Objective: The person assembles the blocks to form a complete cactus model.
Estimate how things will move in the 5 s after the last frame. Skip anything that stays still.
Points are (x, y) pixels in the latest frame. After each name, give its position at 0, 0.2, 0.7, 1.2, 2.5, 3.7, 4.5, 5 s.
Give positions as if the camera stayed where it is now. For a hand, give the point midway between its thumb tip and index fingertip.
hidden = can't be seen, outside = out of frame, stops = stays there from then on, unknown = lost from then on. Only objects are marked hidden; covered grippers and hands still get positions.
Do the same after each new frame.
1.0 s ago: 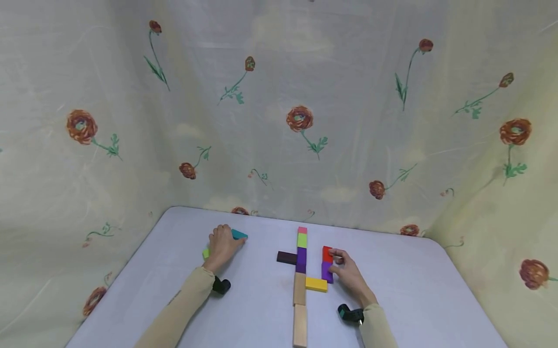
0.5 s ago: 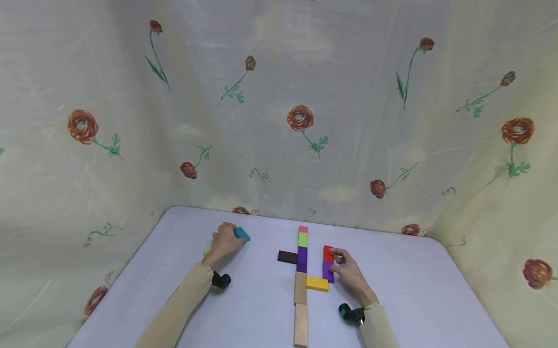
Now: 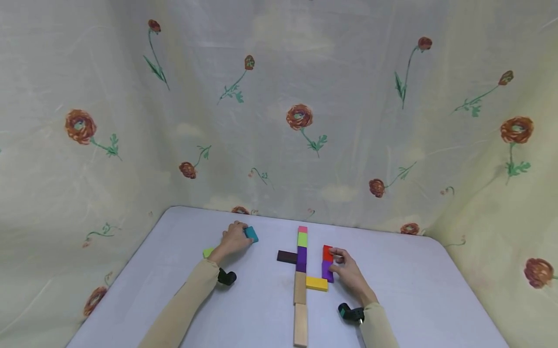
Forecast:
teal rectangular block: (251, 234) (258, 235) (271, 238) (277, 240) stops
left hand: (258, 229) (264, 230) (276, 231) (282, 234) (284, 237) (246, 246) (220, 248) (221, 248)

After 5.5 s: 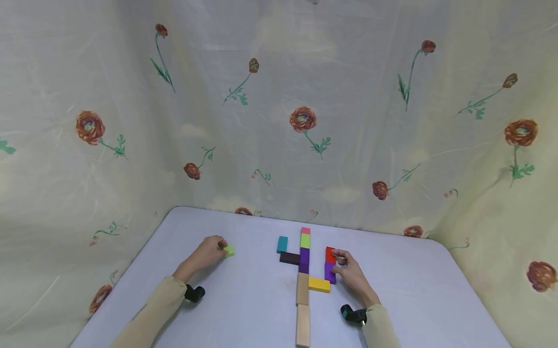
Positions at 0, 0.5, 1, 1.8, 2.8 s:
small lime green block: (228, 250) (249, 243) (264, 236) (281, 232) (284, 233)
left hand: (237, 246) (257, 238) (270, 231) (286, 226) (289, 227)

